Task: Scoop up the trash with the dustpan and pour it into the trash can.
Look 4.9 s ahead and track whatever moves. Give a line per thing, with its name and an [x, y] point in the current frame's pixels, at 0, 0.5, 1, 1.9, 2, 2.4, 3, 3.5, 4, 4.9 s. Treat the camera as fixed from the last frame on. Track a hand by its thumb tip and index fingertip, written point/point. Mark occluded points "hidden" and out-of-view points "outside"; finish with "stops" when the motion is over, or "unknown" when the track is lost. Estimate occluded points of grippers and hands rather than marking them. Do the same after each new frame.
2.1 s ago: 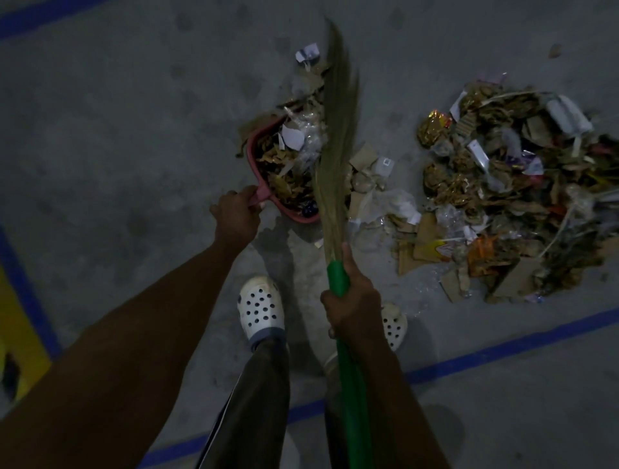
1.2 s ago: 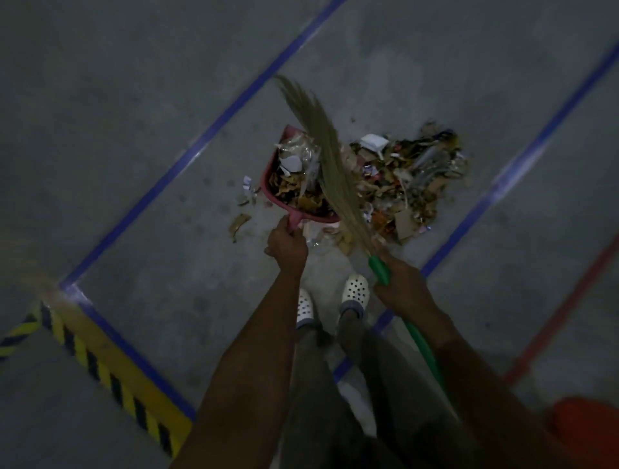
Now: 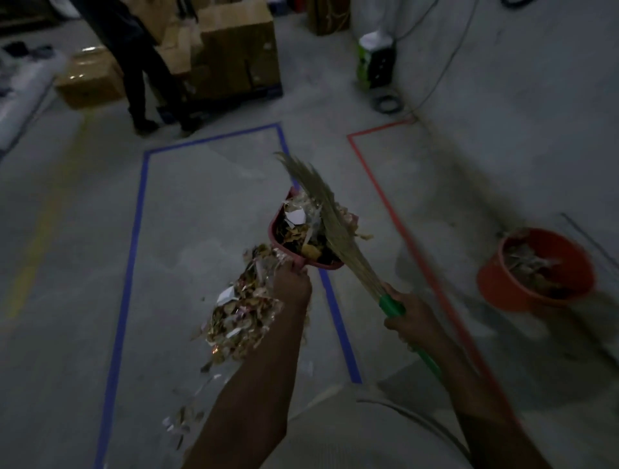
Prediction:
red plastic dustpan: [308, 233] [455, 190] [537, 170] [574, 229] [574, 234] [581, 236] [570, 227] [520, 212] [432, 192] [363, 356]
grass broom with green handle: [368, 277] [499, 251] [561, 236] [604, 273] [606, 275] [614, 278] [606, 269] [570, 233] [477, 194] [387, 285]
left hand: [302, 268]/[298, 266] [443, 216]/[434, 210] [513, 189]/[503, 184] [566, 235]/[555, 233] [564, 237]/[554, 235] [585, 238]/[568, 235] [561, 224]/[551, 225] [507, 208]/[493, 211] [429, 197]/[416, 204] [384, 375]/[383, 392]
right hand: [388, 327]/[385, 280] [503, 296]/[516, 263] [546, 266]/[572, 255] [598, 283]/[617, 278] [600, 283]/[618, 279] [612, 286]/outside [602, 276]/outside [555, 232]/[572, 233] [490, 212]/[479, 192] [413, 288]/[377, 282]

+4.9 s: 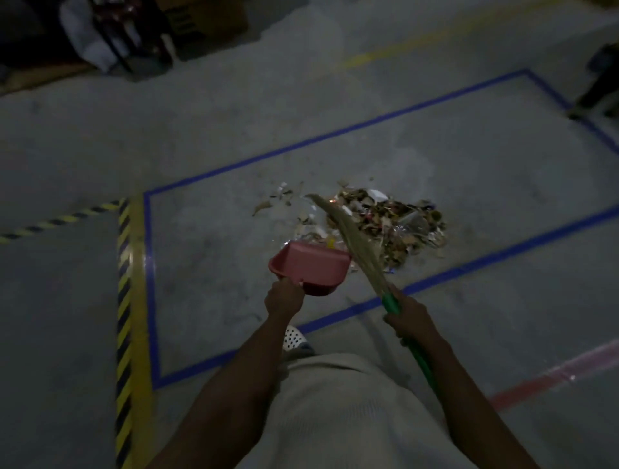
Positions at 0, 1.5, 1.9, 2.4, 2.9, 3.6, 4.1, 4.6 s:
red plastic dustpan: [310, 267] [201, 212] [192, 203] [210, 190] [219, 188] [227, 187] [222, 204] [240, 207]
grass broom with green handle: [382, 289] [239, 213] [208, 198] [238, 203] [248, 192] [254, 203] [243, 228] [251, 221]
pile of cardboard and wrapper scraps: [385, 227] [385, 227] [385, 227] [281, 176] [290, 175] [341, 204] [363, 222] [363, 222]
left hand: [296, 283]/[286, 287] [196, 220]/[194, 228] [184, 211]/[183, 218] [202, 196]/[200, 203] [210, 195]/[206, 201] [216, 195]/[212, 199] [213, 212]/[209, 212] [229, 214]/[225, 213]
right hand: [384, 317]/[384, 281] [235, 213]/[236, 213] [203, 200]/[202, 203] [236, 200]/[236, 202] [247, 185]/[246, 184] [257, 197]/[255, 196] [239, 225]/[241, 227] [241, 221]/[254, 220]

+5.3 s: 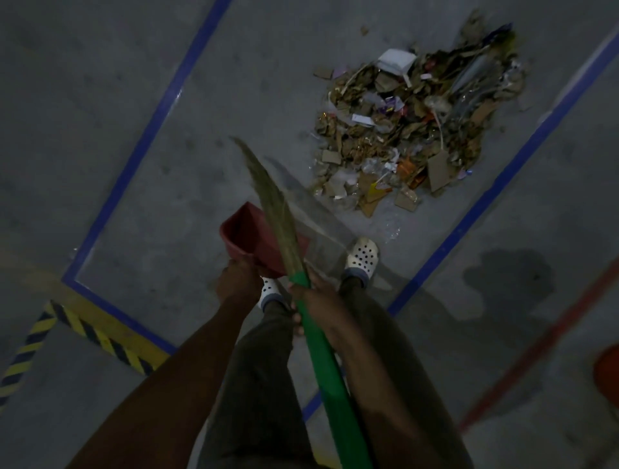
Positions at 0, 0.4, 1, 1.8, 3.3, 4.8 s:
red plastic dustpan: [258, 240] [235, 209] [267, 153] [282, 39] [332, 104] [343, 102]
grass broom with green handle: [301, 282] [290, 260] [293, 249] [270, 177] [294, 148] [330, 154]
pile of cardboard and wrapper scraps: [406, 126] [402, 119] [402, 123] [393, 136] [395, 131] [407, 115]
left hand: [252, 273]/[250, 263] [216, 231]/[212, 225] [226, 159]/[227, 147] [245, 18]/[243, 9] [316, 81]/[325, 77] [328, 76]/[336, 73]
right hand: [287, 288]/[292, 262] [277, 244]/[278, 241] [289, 240]/[295, 236] [262, 168]/[276, 179] [284, 140]/[304, 154] [329, 142]/[351, 154]

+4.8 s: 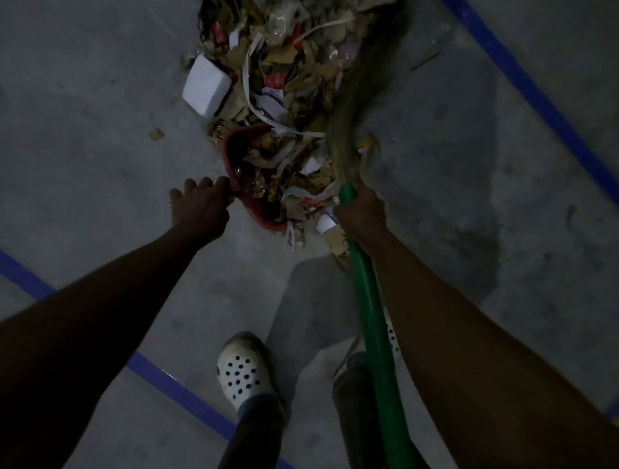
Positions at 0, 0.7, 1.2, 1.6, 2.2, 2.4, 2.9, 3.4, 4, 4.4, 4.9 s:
red plastic dustpan: [267, 177] [268, 177] [267, 170] [267, 181] [274, 188] [273, 182] [323, 177] hidden hidden hidden hidden
grass broom with green handle: [350, 208] [409, 221] [364, 229] [389, 285] [331, 267] [340, 293] [501, 456] hidden hidden hidden hidden
pile of cardboard and wrapper scraps: [285, 82] [288, 85] [285, 81] [285, 87] [284, 86] [286, 75] [263, 13] stops
left hand: [226, 197]/[221, 184] [223, 203]/[222, 186] [224, 194]/[224, 180] [230, 211]/[228, 198] [245, 216]/[244, 209] [246, 218]/[242, 207] [272, 255]/[267, 226] unknown
right hand: [333, 207]/[353, 173] [386, 235]/[413, 197] [356, 247]/[367, 204] [389, 337]/[402, 265] [320, 281]/[332, 241] [336, 328]/[350, 264] outside/[526, 391] unknown

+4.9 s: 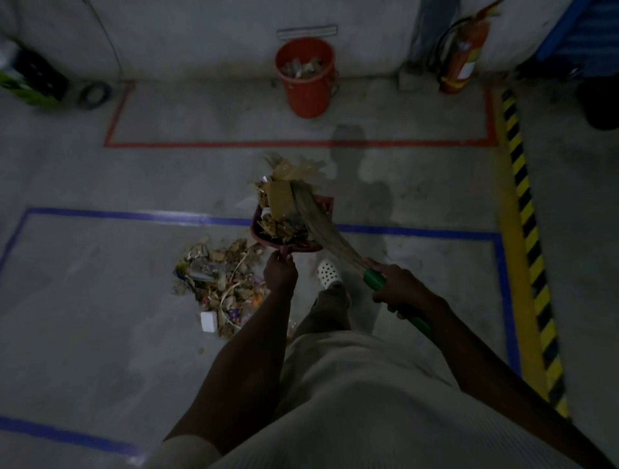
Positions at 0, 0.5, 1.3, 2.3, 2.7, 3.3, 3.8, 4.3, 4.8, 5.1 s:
red plastic dustpan: [290, 221] [294, 90] [293, 9] [294, 20] [286, 18] [273, 35] [256, 89] [256, 127] [257, 131] [254, 132]
grass broom with green handle: [366, 273] [354, 131] [338, 17] [334, 23] [335, 16] [326, 6] [300, 42] [286, 103] [281, 94] [276, 112]
clear plastic scrap: hidden hidden hidden hidden hidden hidden hidden [254, 97] [252, 118] [249, 123]
left hand: [289, 250]/[284, 250] [291, 114]/[283, 118] [290, 15]/[289, 26] [292, 14]/[287, 17] [282, 19]/[278, 22] [272, 38]/[270, 48] [254, 91]/[251, 99] [259, 134]/[255, 138] [253, 142]/[250, 145] [253, 143]/[250, 145]
right hand: [373, 294]/[366, 249] [356, 152]/[356, 118] [341, 24]/[339, 12] [332, 24]/[340, 22] [332, 18]/[340, 14] [329, 9]/[325, 4] [294, 43]/[292, 45] [281, 106]/[282, 102] [284, 99]/[279, 90] [281, 112]/[277, 111]

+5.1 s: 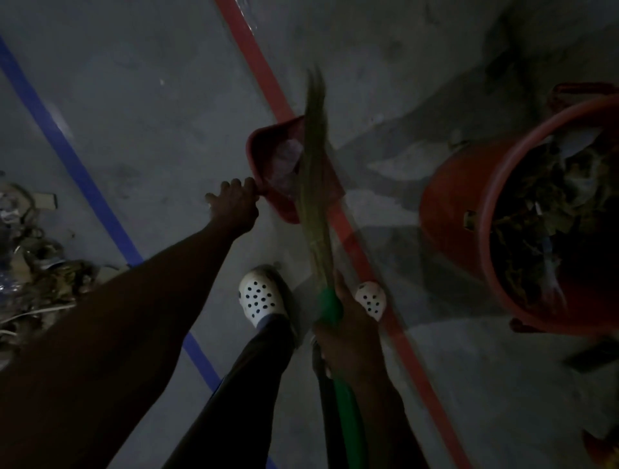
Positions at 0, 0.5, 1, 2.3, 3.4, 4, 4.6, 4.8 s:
red plastic dustpan: [289, 171] [418, 149] outside hidden outside outside outside outside
grass broom with green handle: [327, 280] outside outside hidden outside outside outside outside
pile of cardboard and wrapper scraps: [34, 266] [34, 266] [34, 266] [34, 266] [34, 266] [34, 266] outside outside
clear plastic scrap: [285, 166] [417, 135] outside hidden hidden hidden hidden hidden
left hand: [252, 200]/[248, 191] [312, 219]/[317, 185] outside unknown
right hand: [319, 323]/[334, 272] outside unknown

